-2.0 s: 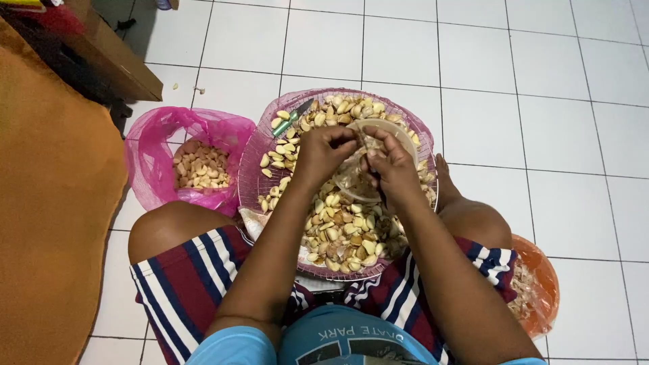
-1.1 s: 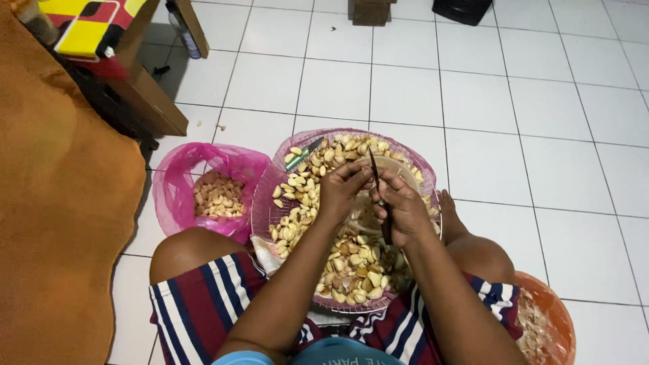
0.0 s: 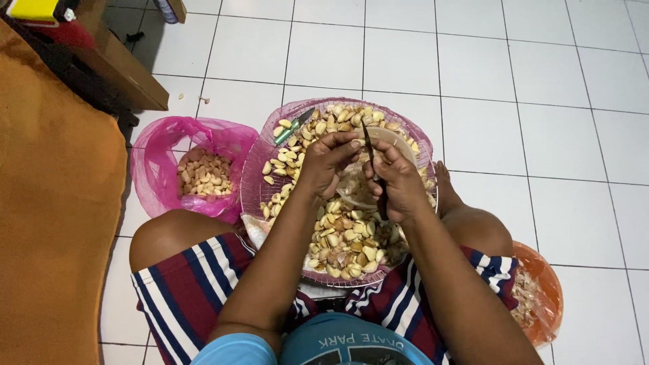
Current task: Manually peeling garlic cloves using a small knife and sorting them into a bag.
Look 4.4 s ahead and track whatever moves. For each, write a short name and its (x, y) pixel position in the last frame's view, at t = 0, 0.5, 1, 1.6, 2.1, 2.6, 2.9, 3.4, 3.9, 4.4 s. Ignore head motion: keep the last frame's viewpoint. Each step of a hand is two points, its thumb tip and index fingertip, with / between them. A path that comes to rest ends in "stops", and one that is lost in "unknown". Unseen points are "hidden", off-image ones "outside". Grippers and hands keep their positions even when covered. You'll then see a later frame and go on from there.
small dark-handled knife: (376, 172) (374, 180) (381, 171) (376, 173) (375, 173) (377, 169) (379, 167) (383, 166) (380, 163) (387, 163)
left hand: (355, 146)/(353, 138) (345, 143)/(348, 138) (293, 177)/(299, 172) (318, 164)/(317, 148) (357, 146)/(355, 138) (360, 151)/(355, 143) (366, 150)/(359, 143) (370, 152)/(364, 141) (370, 156)/(363, 145) (380, 169)/(373, 156)
right hand: (378, 157)/(374, 142) (372, 161)/(367, 145) (380, 174)/(380, 140) (372, 176)/(368, 169) (379, 166)/(373, 146) (379, 166)/(375, 144) (384, 164)/(380, 145) (386, 164)/(382, 144) (387, 162)/(378, 139) (389, 157)/(378, 152)

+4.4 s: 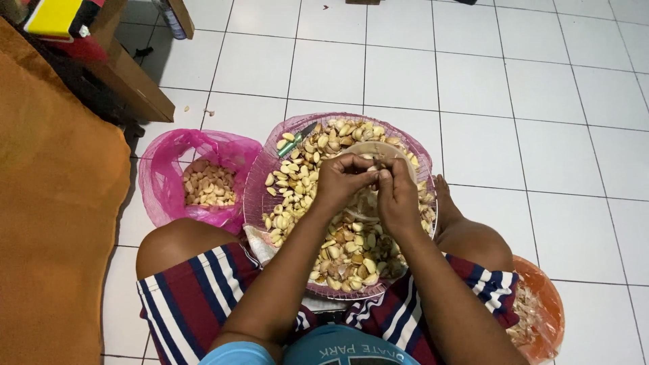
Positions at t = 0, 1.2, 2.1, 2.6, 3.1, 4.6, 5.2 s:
small dark-handled knife: (385, 174) (376, 175) (376, 180) (378, 183) (390, 177) (370, 178) (375, 185)
pale garlic clove: (372, 169) (368, 161) (359, 153) (362, 156) hidden hidden hidden
left hand: (378, 180)/(371, 167) (364, 171)/(366, 167) (357, 157)/(356, 148) (356, 158)/(358, 159) (301, 188)/(298, 167) (352, 165)/(347, 156) (367, 164)/(360, 152)
right hand: (386, 169)/(376, 163) (380, 171)/(380, 167) (378, 171)/(378, 151) (384, 170)/(377, 152) (387, 177)/(385, 150) (373, 173)/(366, 155) (377, 172)/(373, 156)

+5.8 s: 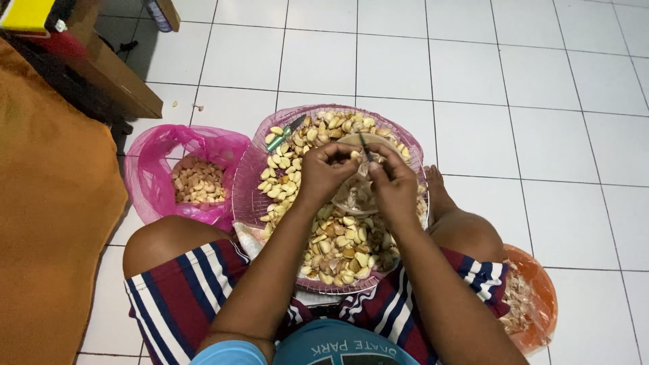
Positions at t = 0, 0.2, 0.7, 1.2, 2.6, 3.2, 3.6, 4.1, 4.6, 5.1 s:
small dark-handled knife: (371, 167) (369, 180) (371, 180) (369, 178) (378, 166) (364, 171) (369, 172) (374, 179) (401, 227) (398, 228)
pale garlic clove: (356, 156) (349, 148) (353, 156) (347, 144) hidden hidden hidden hidden hidden hidden
pale garlic clove: hidden hidden hidden hidden hidden (343, 152) (358, 153) (366, 159) (353, 142) (344, 154)
left hand: (353, 164)/(354, 151) (354, 151)/(348, 142) (356, 165)/(347, 152) (342, 149)/(342, 141) (301, 188)/(299, 184) (332, 149)/(335, 139) (355, 156)/(352, 147) (365, 169)/(360, 152) (355, 150)/(351, 136) (348, 162)/(341, 145)
right hand: (376, 164)/(372, 145) (370, 165)/(366, 145) (373, 163)/(366, 148) (371, 164)/(367, 145) (381, 171)/(372, 153) (364, 169)/(360, 148) (374, 166)/(367, 149) (378, 176)/(374, 155) (402, 223)/(405, 199) (393, 215)/(394, 174)

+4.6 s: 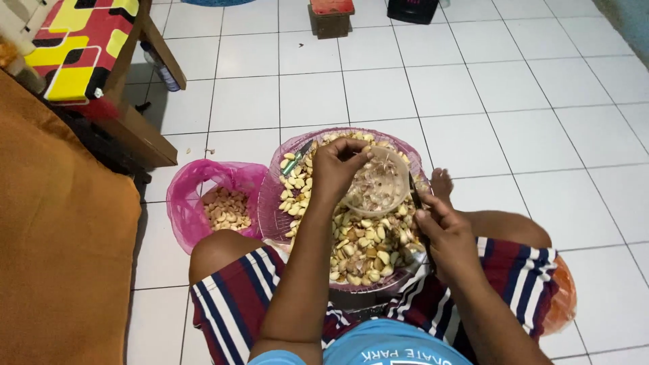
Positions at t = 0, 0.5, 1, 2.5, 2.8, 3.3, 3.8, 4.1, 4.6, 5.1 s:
small dark-handled knife: (421, 218) (419, 217) (402, 201) (404, 193) (402, 192) (397, 197) (414, 201) (408, 211) (404, 217) (401, 218)
pale garlic clove: (367, 152) (360, 164) (365, 181) (377, 181) (382, 187) (380, 181) hidden hidden hidden hidden
left hand: (370, 158)/(365, 147) (365, 170)/(356, 156) (366, 186)/(361, 178) (383, 186)/(374, 177) (385, 185)/(379, 185) (380, 184)/(377, 177) (312, 196)/(315, 184) (307, 207)/(307, 198) (313, 180)/(317, 175) (327, 212)/(326, 199)
right hand: (421, 214)/(420, 194) (413, 206)/(408, 172) (404, 203)/(393, 178) (406, 195)/(393, 174) (405, 193)/(393, 174) (400, 191)/(390, 175) (418, 181)/(411, 169) (409, 182)/(406, 182) (397, 189)/(396, 188) (393, 191)/(391, 189)

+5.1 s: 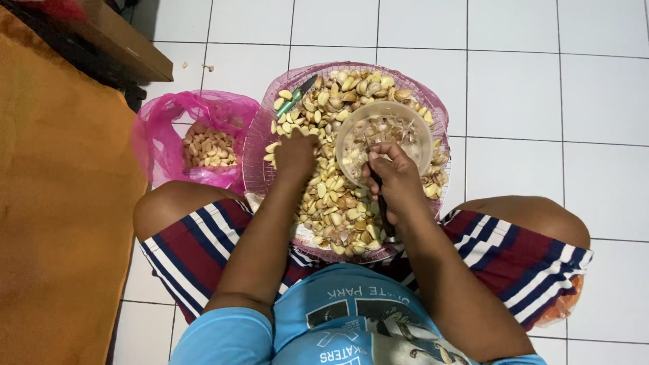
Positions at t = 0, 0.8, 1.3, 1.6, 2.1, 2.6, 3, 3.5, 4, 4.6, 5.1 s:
small dark-handled knife: (378, 187) (380, 186) (381, 184) (367, 154) (380, 162) (377, 155) (377, 149) (401, 146) (372, 170) (384, 172) (385, 179)
brownish-yellow garlic clove: hidden (323, 147) (311, 120) (359, 136) (363, 129) (373, 130) (361, 136) (386, 135) (417, 135) stops
left hand: (314, 161)/(315, 146) (311, 148)/(315, 149) (312, 126)/(304, 105) (354, 149)/(356, 127) (364, 142)/(356, 120) (355, 144)/(357, 134) (348, 133)/(355, 130) (337, 127)/(344, 125) (361, 143)/(354, 129) (319, 165)/(321, 153) (307, 159)/(311, 153)
right hand: (375, 153)/(374, 150) (375, 156)/(375, 153) (381, 158)/(374, 145) (371, 158)/(369, 133) (383, 152)/(378, 129) (380, 152)/(379, 131) (378, 151)/(373, 129) (398, 147)/(403, 124) (372, 180)/(370, 136) (371, 175)/(370, 170) (388, 156)/(381, 139)

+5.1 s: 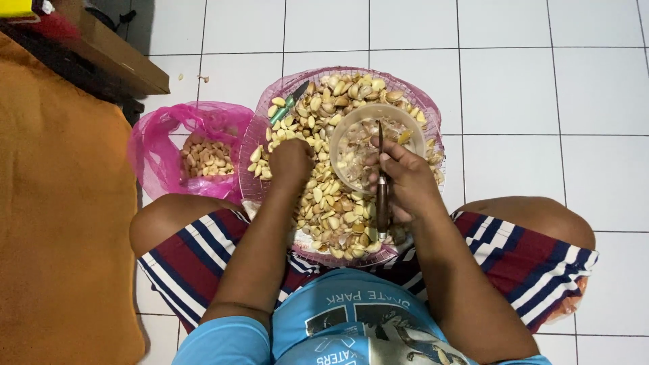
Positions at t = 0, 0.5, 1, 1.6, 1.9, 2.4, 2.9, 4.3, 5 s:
small dark-handled knife: (382, 179) (367, 164) (368, 157) (368, 159) (400, 146) (387, 154) (393, 149) (371, 150) (365, 157)
pale garlic clove: hidden hidden (335, 136) (353, 151) hidden hidden hidden hidden hidden
pale garlic clove: hidden hidden hidden hidden hidden hidden hidden (304, 121) (352, 139)
left hand: (307, 163)/(311, 157) (297, 156)/(299, 157) (338, 146)/(344, 143) (354, 148)/(347, 142) (280, 149)/(279, 141) (311, 157)/(309, 155) (338, 145)/(356, 126) (296, 131)/(303, 111) (351, 142)/(345, 129)
right hand: (384, 157)/(376, 140) (376, 161)/(368, 141) (378, 158)/(368, 141) (372, 161)/(360, 141) (384, 142)/(384, 127) (369, 156)/(366, 148) (379, 149)/(378, 134) (376, 155)/(373, 129) (368, 155)/(361, 129)

